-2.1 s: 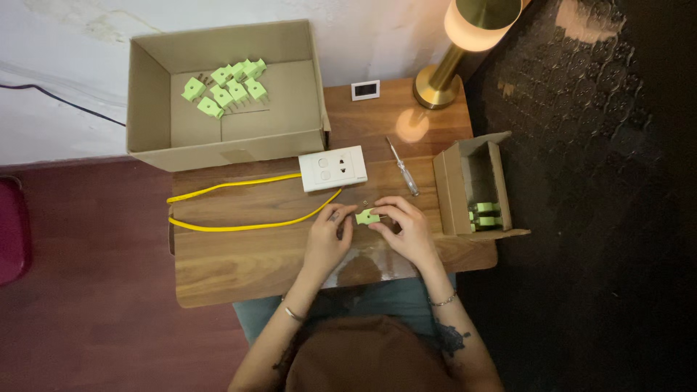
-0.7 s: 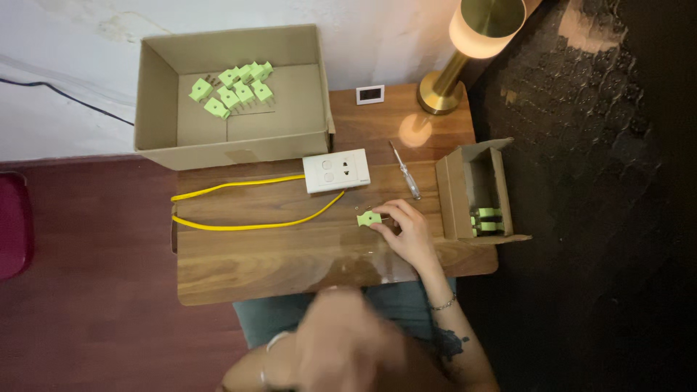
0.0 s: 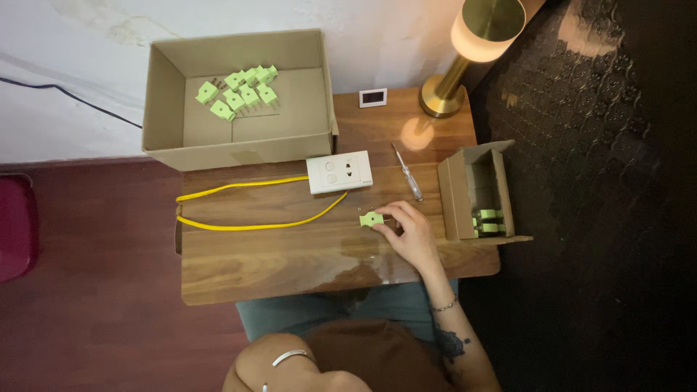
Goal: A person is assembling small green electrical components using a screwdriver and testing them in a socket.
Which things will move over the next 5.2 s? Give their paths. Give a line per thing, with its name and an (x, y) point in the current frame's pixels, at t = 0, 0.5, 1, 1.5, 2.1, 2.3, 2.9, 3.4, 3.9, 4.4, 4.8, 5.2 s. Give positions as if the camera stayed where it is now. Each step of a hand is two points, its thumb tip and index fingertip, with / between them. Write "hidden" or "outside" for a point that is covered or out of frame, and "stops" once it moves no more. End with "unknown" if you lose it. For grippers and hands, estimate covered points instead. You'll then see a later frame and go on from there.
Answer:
green two-pin plug: (371, 219) (375, 218) (370, 218) (371, 218) (373, 218) (373, 219) (373, 218) (372, 218) (370, 217) (371, 221) (360, 207) (361, 206)
right hand: (374, 226)/(376, 214) (377, 225)/(375, 213) (373, 225)/(376, 212) (373, 225)/(376, 211) (372, 226)/(374, 210) (372, 225)/(374, 210) (374, 226)/(374, 211) (373, 226)/(373, 211) (372, 227)/(373, 209) (372, 231)/(373, 216) (378, 216)/(376, 206) (374, 210)/(371, 204)

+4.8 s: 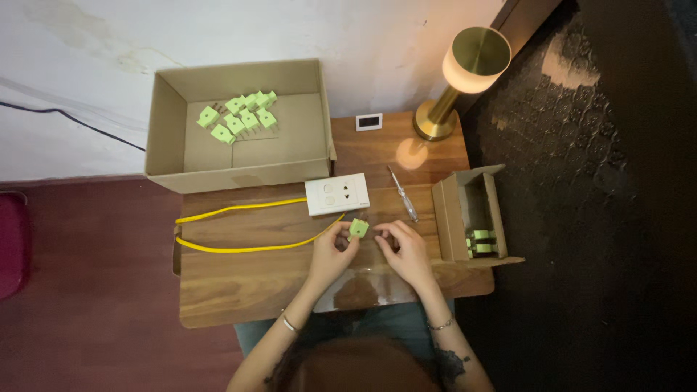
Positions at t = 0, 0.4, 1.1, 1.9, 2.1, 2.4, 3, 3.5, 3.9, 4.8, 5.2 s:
clear-handled screwdriver: (403, 195) (403, 195) (403, 195) (403, 195) (403, 195) (403, 195) (401, 190) (403, 194) (413, 218) (387, 235) (386, 235)
left hand: (357, 240)/(356, 228) (357, 236)/(355, 227) (359, 236)/(357, 228) (361, 236)/(360, 228) (361, 237)/(361, 229) (361, 241)/(362, 230) (360, 237)/(359, 229) (360, 236)/(359, 229) (356, 229)/(355, 222) stops
right hand: (377, 239)/(374, 229) (373, 233)/(369, 227) (372, 232)/(371, 228) (366, 230)/(368, 231) (364, 230)/(369, 229) (364, 232)/(374, 224) (397, 209)/(404, 200) (403, 212)/(414, 214) (413, 224)/(421, 220) (390, 243)/(392, 238) (390, 244)/(394, 239)

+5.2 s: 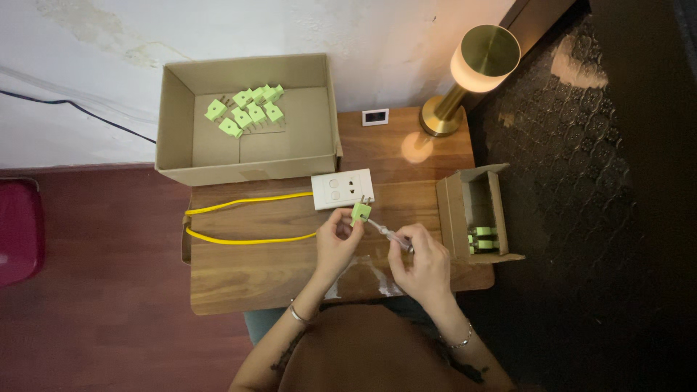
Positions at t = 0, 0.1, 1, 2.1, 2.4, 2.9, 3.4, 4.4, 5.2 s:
right hand: (393, 243)/(397, 238) (394, 238)/(397, 231) (395, 240)/(395, 220) (395, 240)/(398, 221) (397, 238)/(396, 222) (396, 237)/(397, 219) (394, 235)/(393, 230) (401, 237)/(405, 225) (396, 242)/(398, 232)

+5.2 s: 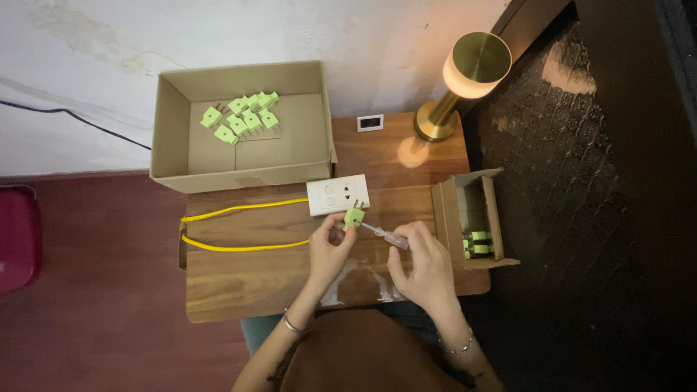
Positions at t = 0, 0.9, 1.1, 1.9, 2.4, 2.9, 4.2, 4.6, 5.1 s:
right hand: (391, 248)/(393, 238) (387, 246)/(398, 248) (385, 246)/(392, 239) (390, 241)/(402, 239) (389, 241)/(390, 238) (384, 241)/(385, 239) (389, 242)/(389, 237) (385, 242)/(386, 240) (375, 243)/(387, 243)

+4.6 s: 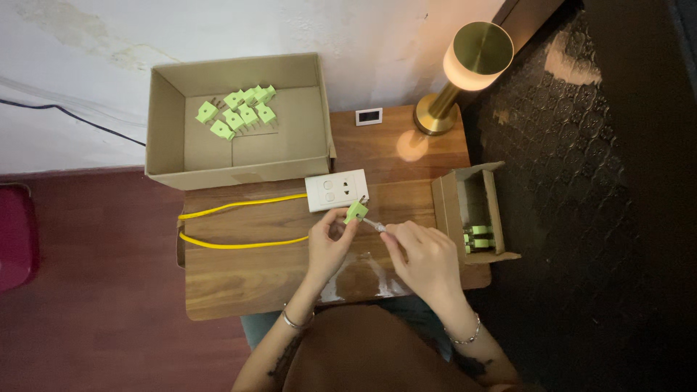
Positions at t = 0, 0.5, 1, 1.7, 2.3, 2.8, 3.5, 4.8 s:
clear-handled screwdriver: (383, 229) (380, 231) (377, 235) (380, 234) (384, 233) (387, 230) (399, 206) (390, 199)
left hand: (355, 222)/(354, 213) (353, 221)/(352, 211) (352, 221)/(350, 212) (355, 223)/(353, 214) (355, 224)/(353, 214) (356, 221)/(355, 212) (355, 221)/(352, 216) (463, 234)/(467, 223)
right hand: (387, 237)/(388, 236) (377, 239)/(389, 238) (378, 243)/(380, 237) (381, 244)/(382, 242) (381, 237)/(387, 237) (388, 235)/(392, 236) (402, 215)/(407, 213) (398, 210)/(403, 201)

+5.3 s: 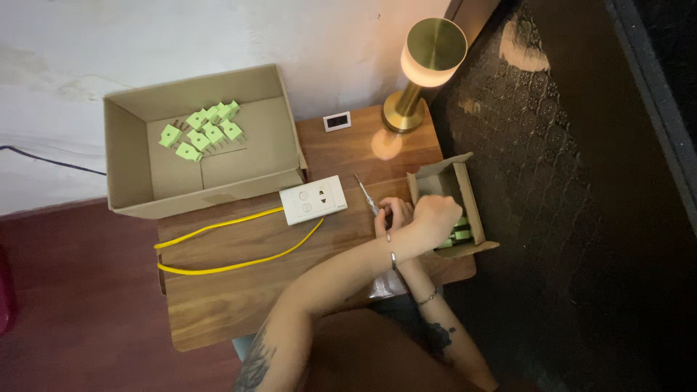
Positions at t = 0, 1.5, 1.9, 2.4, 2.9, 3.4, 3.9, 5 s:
clear-handled screwdriver: (369, 200) (367, 196) (367, 198) (367, 198) (366, 197) (366, 198) (367, 200) (374, 220)
green two-pin plug: (213, 113) hidden hidden (227, 119) (297, 192) (340, 231) stops
left hand: (437, 218)/(442, 220) (223, 105)/(226, 105) (228, 109)/(227, 105) (230, 129)/(226, 101) (303, 208)/(297, 180) (342, 243)/(338, 226) stops
right hand: (382, 210)/(382, 205) (379, 211)/(378, 202) (378, 211)/(378, 203) (377, 212)/(377, 205) (375, 213)/(376, 205) (375, 213)/(375, 206) (372, 212)/(376, 206) (366, 220)/(375, 217)

